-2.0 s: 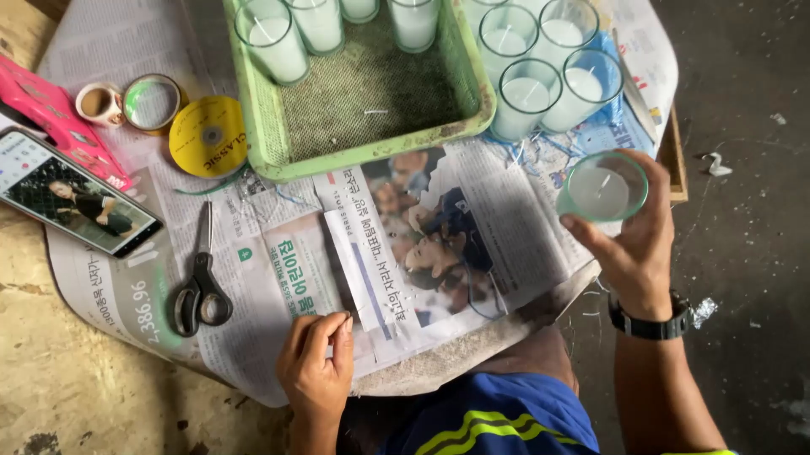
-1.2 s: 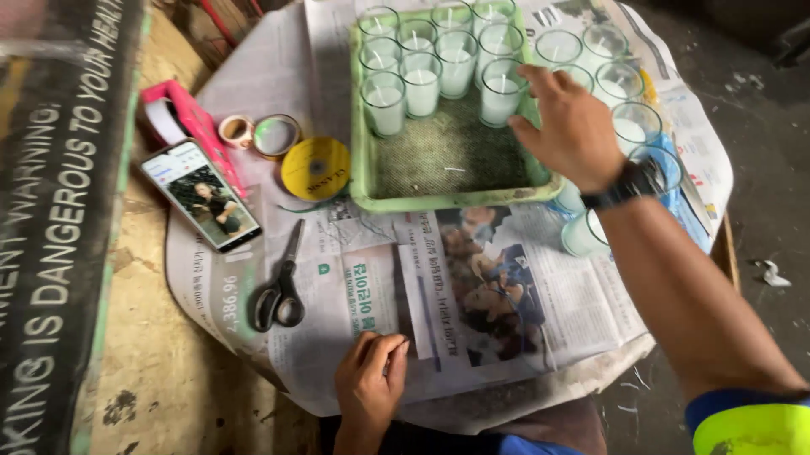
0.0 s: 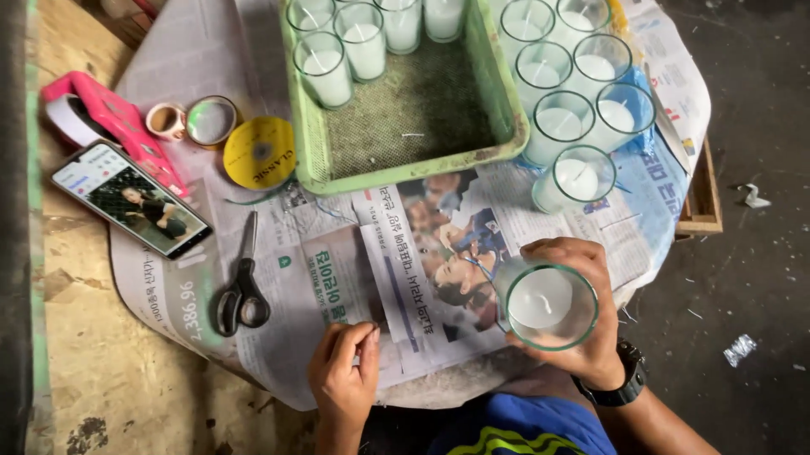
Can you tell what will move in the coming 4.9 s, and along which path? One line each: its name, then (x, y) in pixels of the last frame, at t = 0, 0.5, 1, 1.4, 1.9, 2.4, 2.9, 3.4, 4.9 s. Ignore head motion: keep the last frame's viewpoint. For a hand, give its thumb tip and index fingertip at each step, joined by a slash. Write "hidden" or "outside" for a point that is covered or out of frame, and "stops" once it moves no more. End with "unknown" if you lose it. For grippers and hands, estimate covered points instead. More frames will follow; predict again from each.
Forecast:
white candle in glass: (547, 303) (554, 309) (587, 288) (507, 240) (509, 206) (524, 182) stops
white candle in glass: (324, 68) (324, 68) (324, 68) (324, 68) (324, 68) (324, 68) (324, 68) (336, 81) (477, 318)
left hand: (372, 330)/(373, 329) (374, 328)/(372, 326) (377, 325)/(376, 323) (378, 326)/(377, 324) (377, 327)/(376, 325) (376, 328)/(376, 326) (374, 330)/(375, 331) (373, 328)/(374, 323) (495, 355)/(491, 351)
right hand: (512, 338)/(549, 257) (527, 353)/(557, 262) (573, 333)/(599, 249) (487, 272)/(525, 205) (506, 232)/(537, 205) (526, 200)/(544, 187) (461, 196)/(474, 148) (340, 111)/(364, 85) (483, 366)/(463, 287)

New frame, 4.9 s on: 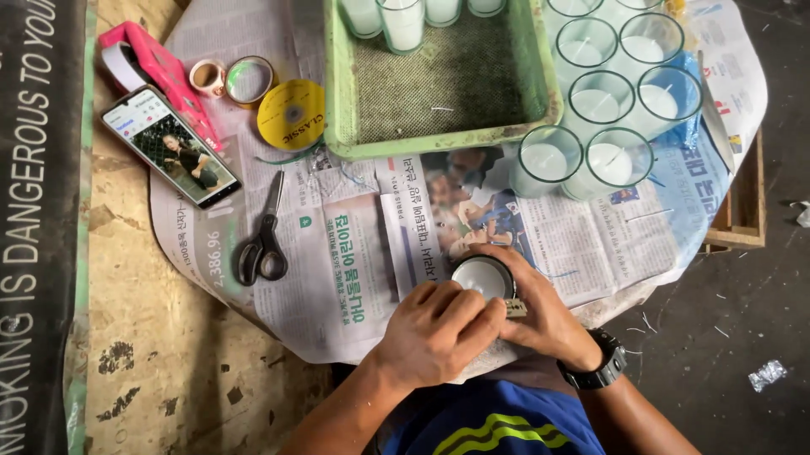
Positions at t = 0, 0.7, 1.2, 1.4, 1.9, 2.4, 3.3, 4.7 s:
white candle in glass: (482, 278) (486, 290) (510, 288) (515, 293) (539, 276) (575, 207) hidden (580, 205)
white candle in glass: (402, 21) (402, 21) (402, 21) (402, 21) (402, 21) (402, 21) (397, 22) (505, 277)
small razor blade: (513, 307) (424, 283) (407, 286) (403, 290) (401, 290) (398, 289) hidden (478, 294)
left hand: (494, 310)/(492, 307) (424, 278)/(420, 280) (403, 285)/(403, 286) (398, 289)/(399, 289) (395, 293)/(396, 293) (392, 293)/(396, 293) (392, 289)/(393, 288) (469, 300)/(464, 306)
right hand: (482, 322)/(473, 250) (475, 319)/(475, 256) (510, 325)/(527, 259) (552, 293)/(521, 231) (557, 291)/(564, 241) (558, 232)/(587, 225) (392, 44)/(421, 28) (491, 311)/(527, 240)

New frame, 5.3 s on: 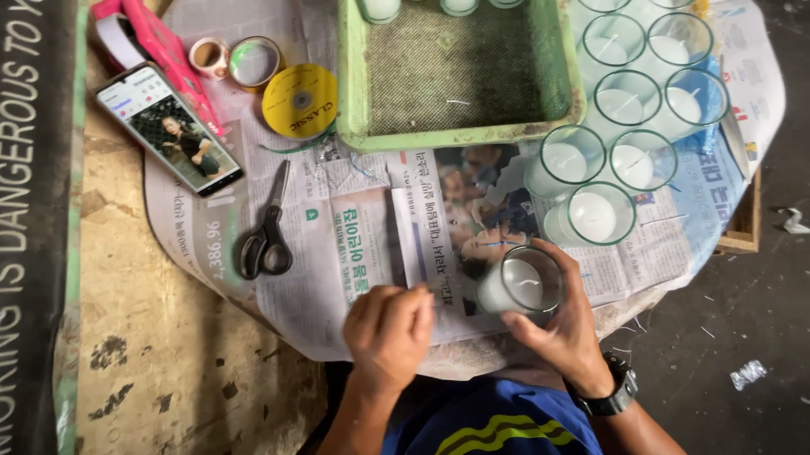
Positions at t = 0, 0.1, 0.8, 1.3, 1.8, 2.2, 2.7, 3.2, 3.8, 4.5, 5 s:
white candle in glass: (520, 282) (533, 294) (505, 246) (517, 208) stops
white candle in glass: (459, 6) (459, 6) (459, 6) (459, 6) outside (458, 84) (495, 316) (514, 309) (511, 310) (787, 324) (550, 317)
small razor blade: (430, 293) (407, 278) (402, 285) (400, 285) (404, 292) (408, 299) (414, 307) (532, 339) (536, 338) (447, 297) (402, 277)
left hand: (421, 286)/(420, 299) (399, 283)/(397, 291) (393, 291)/(391, 294) (391, 291)/(393, 293) (389, 288)/(389, 289) (385, 296)/(383, 299) (405, 314)/(403, 314) (508, 341)/(511, 339) (515, 335)/(515, 335) (381, 284)/(382, 278) (395, 280)/(394, 278)
right hand: (505, 314)/(539, 243) (546, 312)/(542, 241) (510, 292)/(495, 206) (477, 51)/outside (459, 10)/outside (533, 118)/(561, 81) (524, 338)/(525, 317) (507, 359)/(494, 275) (497, 360)/(486, 281) outside (512, 345)/(540, 281)

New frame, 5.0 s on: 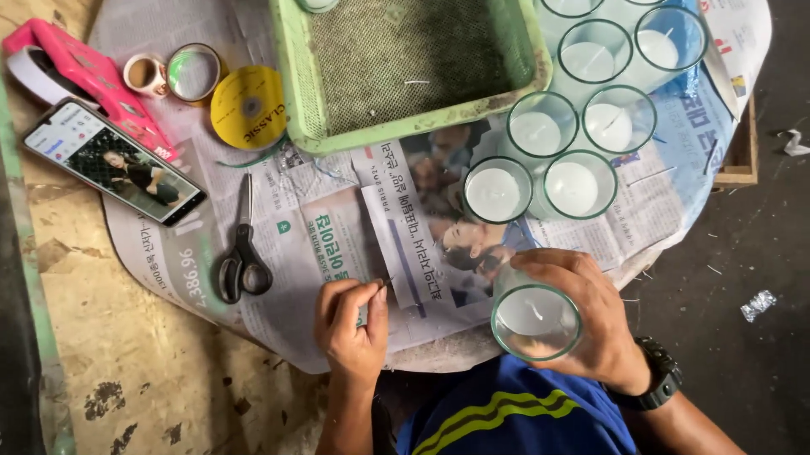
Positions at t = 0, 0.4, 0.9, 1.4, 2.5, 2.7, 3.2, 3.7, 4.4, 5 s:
white candle in glass: (534, 315) (518, 325) (501, 351) (500, 339) (479, 333) stops
small razor blade: (386, 282) (384, 280) (394, 303) (415, 318) (483, 362) (475, 356) (474, 357) (474, 351) (474, 343) hidden
left hand: (379, 286)/(378, 284) (377, 285)/(375, 284) (381, 307)/(380, 304) (400, 328)/(398, 320) (484, 364)/(472, 368) (474, 356)/(456, 367) (472, 357)/(458, 364) (478, 364)/(462, 369) (473, 346)/(458, 353) (484, 352)/(466, 357)
right hand: (505, 338)/(525, 270) (522, 377)/(517, 283) (554, 359)/(471, 322) (550, 340)/(474, 292) (486, 356)/(464, 309) (479, 352)/(464, 309) (479, 350)/(464, 310) (484, 356)/(463, 310) (476, 355)/(463, 311) (490, 362)/(464, 310)

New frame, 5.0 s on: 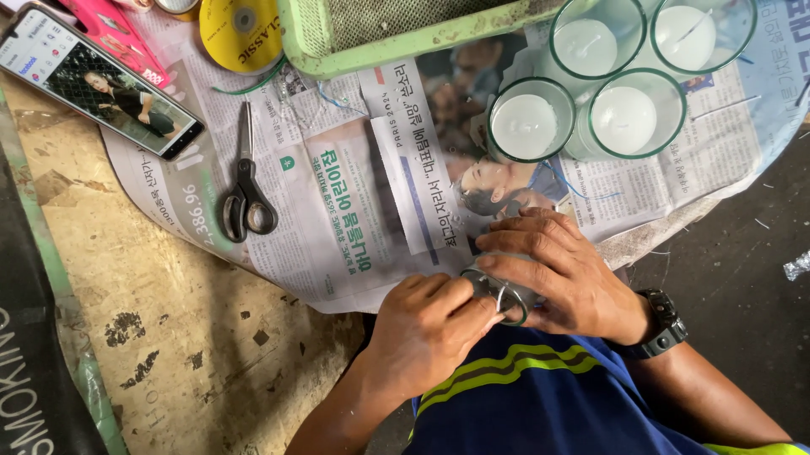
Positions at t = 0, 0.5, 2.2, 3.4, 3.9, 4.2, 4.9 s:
white candle in glass: (502, 291) (503, 292) (756, 214) (584, 97) (441, 96) (457, 87) (457, 87)
left hand: (501, 306)/(480, 311) (492, 307)/(476, 311) (379, 265)/(379, 254) (388, 269)/(389, 259) (389, 267)/(391, 260) (396, 268)/(397, 263) (390, 264)/(394, 259)
right hand: (507, 318)/(482, 261) (501, 313)/(481, 260) outside/(781, 123) (647, 89)/outside (447, 131)/(432, 51) outside outside

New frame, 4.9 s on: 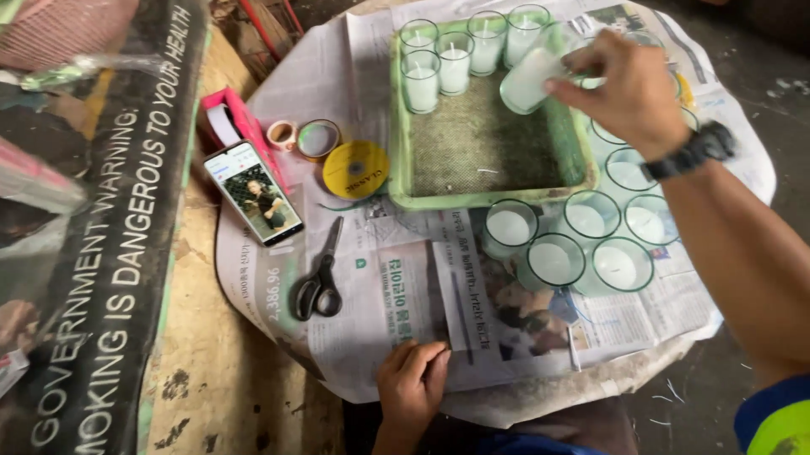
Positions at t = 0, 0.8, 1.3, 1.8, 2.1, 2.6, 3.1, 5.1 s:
white candle in glass: (534, 80) outside (604, 371) (616, 371) (682, 358) (706, 360) (685, 347) (667, 370)
left hand: (444, 350)/(445, 349) (441, 354)/(440, 350) (457, 374)/(454, 365) (470, 362)/(469, 357) (453, 349)/(456, 349) (451, 349)/(452, 346) (451, 351)/(451, 346) (442, 349)/(448, 353)
right hand: (555, 86)/(580, 74) outside (561, 408)/(599, 328) (588, 421)/(611, 335) (648, 419)/(685, 331) (664, 403)/(722, 338) (629, 389)/(689, 314) (641, 424)/(662, 327)

